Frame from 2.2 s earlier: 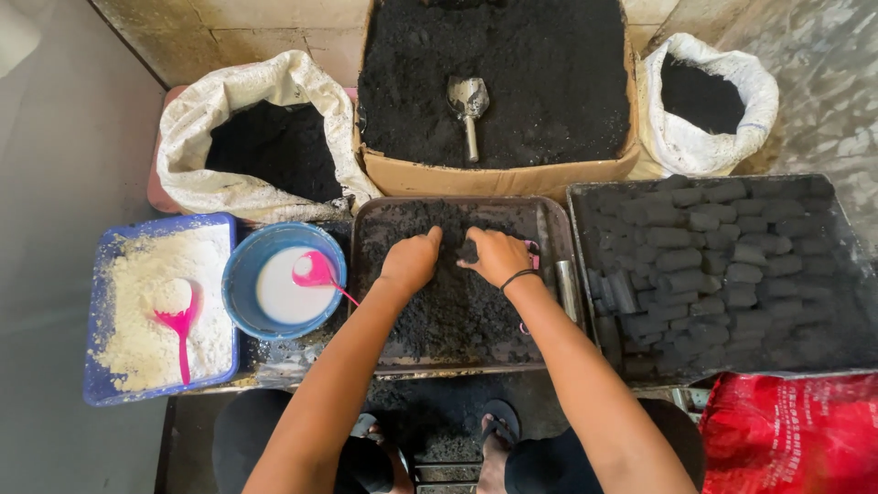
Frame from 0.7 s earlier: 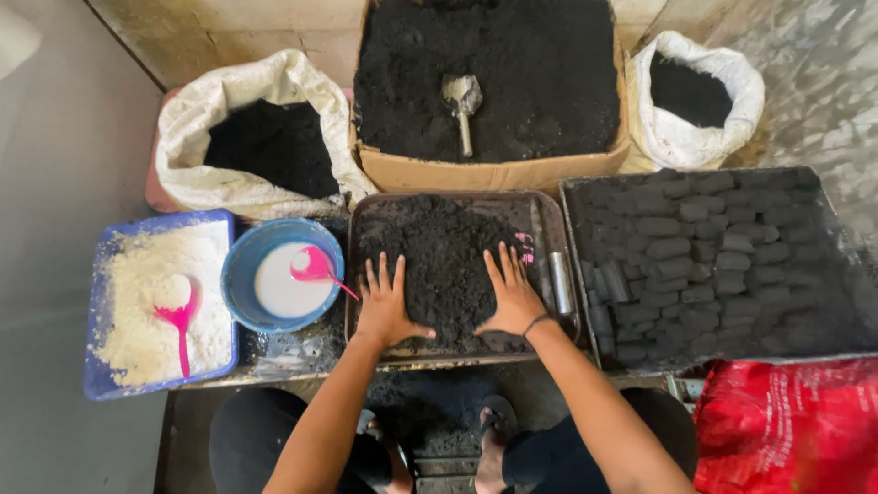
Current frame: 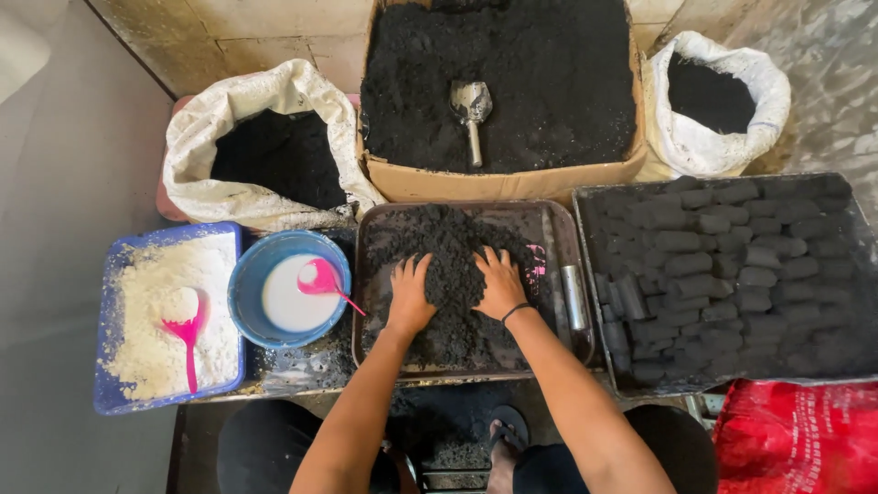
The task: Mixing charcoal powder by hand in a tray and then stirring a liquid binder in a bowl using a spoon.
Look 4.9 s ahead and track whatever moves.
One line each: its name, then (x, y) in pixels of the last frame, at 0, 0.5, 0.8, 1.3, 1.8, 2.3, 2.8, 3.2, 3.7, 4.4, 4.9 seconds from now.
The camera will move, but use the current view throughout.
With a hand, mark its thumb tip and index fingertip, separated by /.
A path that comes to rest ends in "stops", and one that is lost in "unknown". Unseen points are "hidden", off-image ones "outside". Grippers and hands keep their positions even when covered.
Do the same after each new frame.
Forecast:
left hand: (432, 305)/(429, 255) (421, 288)/(431, 255) (422, 270)/(422, 258) (442, 264)/(433, 244) (440, 262)/(441, 242) (447, 258)/(451, 240) (435, 377)/(399, 292) (453, 350)/(416, 270) (442, 326)/(433, 264) (419, 294)/(425, 265) (442, 274)/(432, 240)
right hand: (471, 305)/(472, 256) (479, 277)/(476, 263) (490, 270)/(485, 257) (487, 266)/(480, 246) (481, 265)/(473, 240) (485, 259)/(472, 237) (494, 368)/(513, 282) (465, 345)/(499, 273) (479, 320)/(480, 260) (502, 286)/(488, 260) (484, 284)/(474, 244)

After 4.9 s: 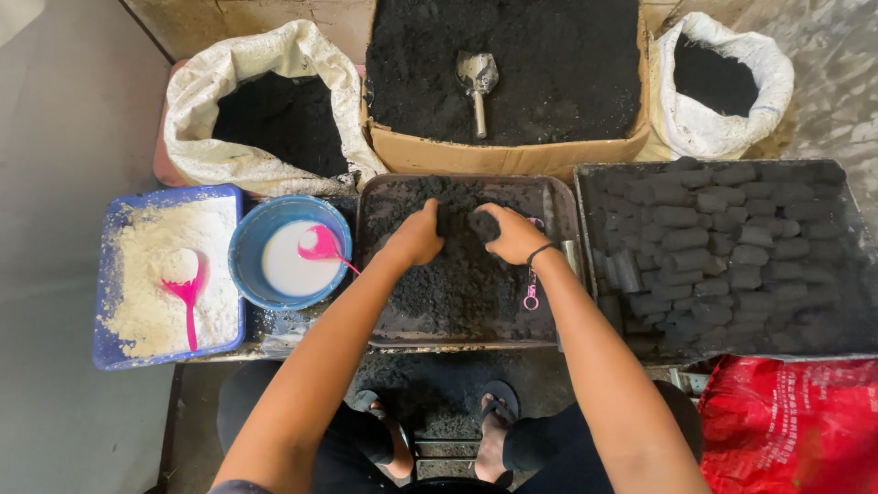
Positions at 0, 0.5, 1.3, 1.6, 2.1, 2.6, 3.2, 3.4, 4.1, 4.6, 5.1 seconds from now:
left hand: (445, 242)/(435, 208) (454, 232)/(449, 206) (463, 230)/(443, 215) (447, 248)/(434, 223) (468, 285)/(465, 244) (463, 288)/(453, 244) (455, 252)/(426, 224) (438, 235)/(412, 222) (432, 182)/(421, 178) (452, 177)/(451, 183) (451, 201)/(443, 201)
right hand: (486, 252)/(477, 213) (479, 237)/(473, 205) (477, 231)/(471, 213) (466, 258)/(453, 232) (476, 264)/(469, 236) (474, 270)/(472, 245) (479, 253)/(476, 226) (468, 248)/(469, 236) (486, 188)/(488, 179) (451, 184)/(452, 181) (471, 197)/(472, 191)

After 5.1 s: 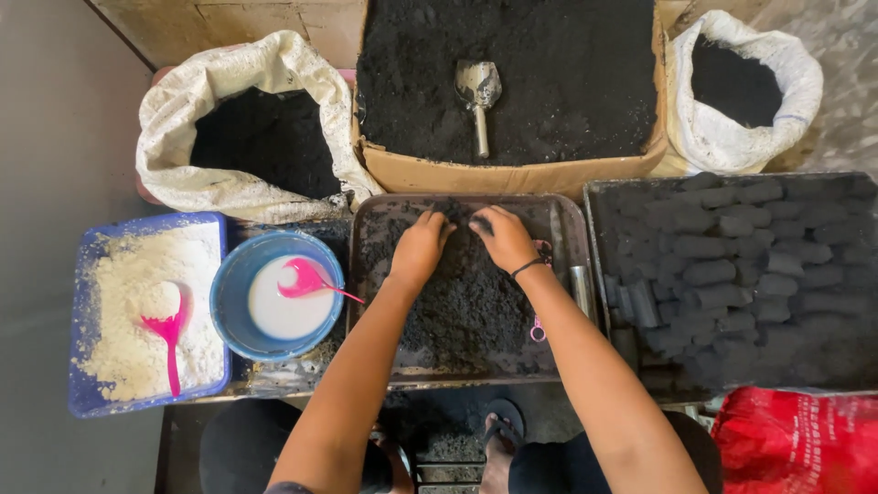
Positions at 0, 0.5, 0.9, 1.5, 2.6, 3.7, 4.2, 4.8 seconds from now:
pile of damp charcoal mixture: (461, 285) (463, 297) (467, 305) (469, 302) (455, 298) (474, 328) (454, 312) (454, 312)
left hand: (452, 229)/(444, 228) (437, 249)/(441, 236) (454, 265)/(447, 240) (455, 260)/(448, 234) (451, 306)/(445, 279) (459, 273)/(459, 247) (310, 268)/(289, 251) (259, 276)/(237, 246)
right hand: (473, 225)/(474, 217) (494, 253)/(492, 245) (488, 255)/(494, 248) (497, 267)/(492, 250) (469, 285)/(464, 269) (496, 247)/(488, 237) (397, 291)/(401, 272) (349, 314)/(345, 304)

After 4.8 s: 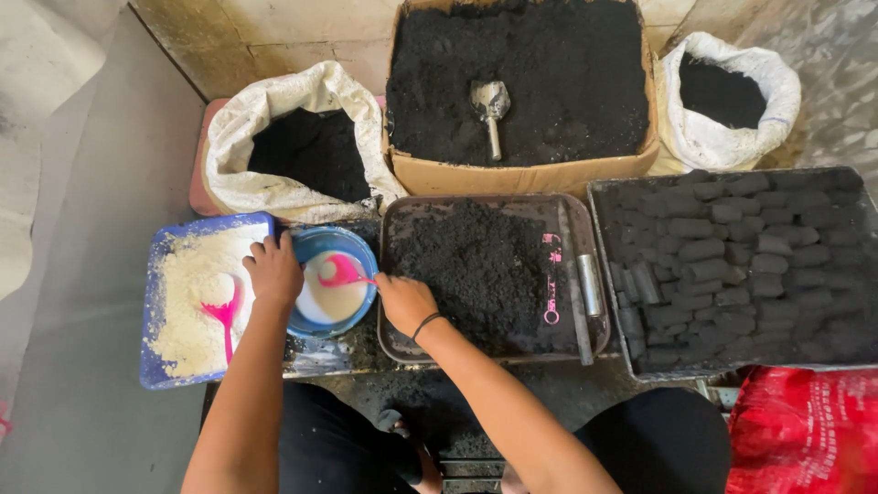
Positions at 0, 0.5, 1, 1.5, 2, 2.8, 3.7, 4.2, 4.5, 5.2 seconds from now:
blue plastic bowl: (324, 281) (323, 288) (371, 245) (460, 264) (502, 270) (493, 257) (496, 253) (498, 260) (482, 250) (475, 262)
pink plastic stirring spoon: (347, 273) (349, 278) (394, 251) (482, 233) (491, 246) (491, 274) (489, 231) (475, 250) (462, 267) (480, 239)
left hand: (304, 268)/(286, 242) (293, 264)/(289, 265) (336, 252)/(331, 243) (433, 270)/(418, 251) (457, 271)/(441, 251) (447, 250)/(436, 239) (445, 260)/(433, 239) (449, 254)/(444, 233) (434, 234)/(430, 226) (425, 245)/(423, 238)
right hand: (384, 294)/(381, 286) (376, 295)/(381, 289) (408, 264)/(413, 261) (509, 265)/(499, 233) (522, 267)/(504, 242) (510, 293)/(502, 271) (498, 254)/(503, 250) (485, 265)/(485, 252) (485, 277)/(474, 263) (514, 259)/(496, 238)

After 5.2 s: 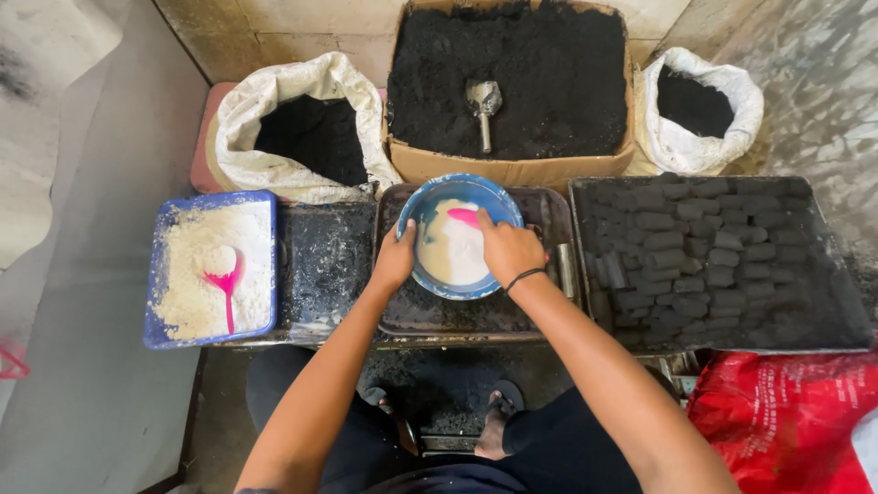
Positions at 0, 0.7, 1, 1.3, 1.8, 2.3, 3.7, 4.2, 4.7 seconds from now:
pink plastic stirring spoon: (466, 217) (470, 227) (479, 220) (485, 249) (484, 224) (455, 275) (486, 254) (493, 229) (476, 224)
left hand: (417, 217)/(415, 213) (423, 219)/(418, 222) (418, 228)/(419, 231) (416, 233)/(417, 232) (428, 233)/(427, 232) (417, 229)/(421, 231) (413, 234)/(410, 234) (421, 233)/(420, 235) (427, 231)/(420, 232)
right hand: (496, 236)/(481, 217) (496, 240)/(484, 230) (504, 231)/(496, 219) (511, 260)/(507, 258) (512, 236)/(503, 226) (484, 286)/(472, 272) (513, 274)/(501, 263) (520, 243)/(512, 238) (501, 235)/(494, 233)

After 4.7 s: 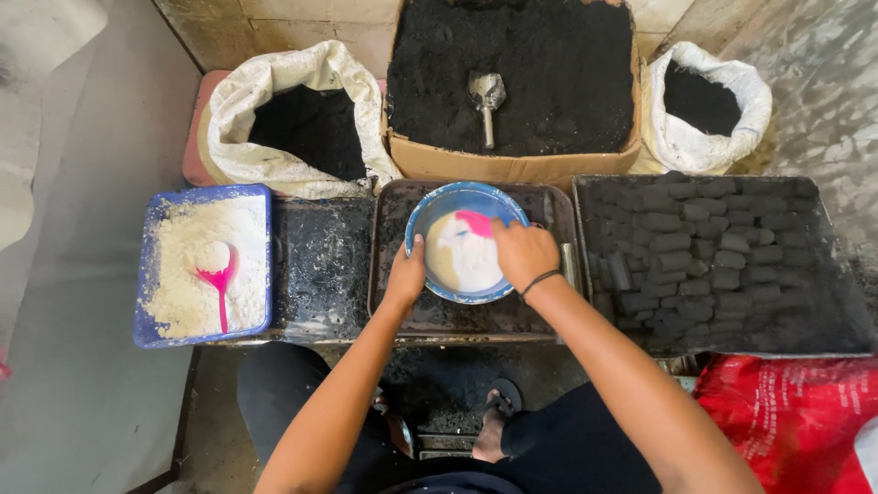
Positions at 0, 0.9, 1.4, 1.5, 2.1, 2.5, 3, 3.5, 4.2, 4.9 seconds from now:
blue plastic bowl: (468, 243) (466, 237) (464, 243) (465, 242) (464, 246) (472, 252) (471, 257) (452, 249) (443, 240) (429, 249)
pink plastic stirring spoon: (479, 224) (470, 261) (497, 242) (483, 262) (490, 252) (491, 222) (449, 246) (451, 278) (456, 269) (434, 264)
left hand: (429, 231)/(421, 231) (422, 226)/(419, 230) (421, 226)/(420, 231) (422, 227)/(420, 231) (421, 232)/(416, 235) (431, 240)/(424, 242) (426, 240)/(417, 247) (405, 249)/(396, 249) (395, 251)/(383, 240) (378, 262)/(369, 250)
right hand: (505, 236)/(497, 233) (500, 276)/(487, 265) (529, 262)/(518, 252) (512, 281)/(501, 272) (517, 275)/(509, 262) (518, 244)/(511, 232) (479, 257)/(476, 255) (483, 284)/(478, 284) (486, 278)/(485, 278) (462, 272)/(461, 269)

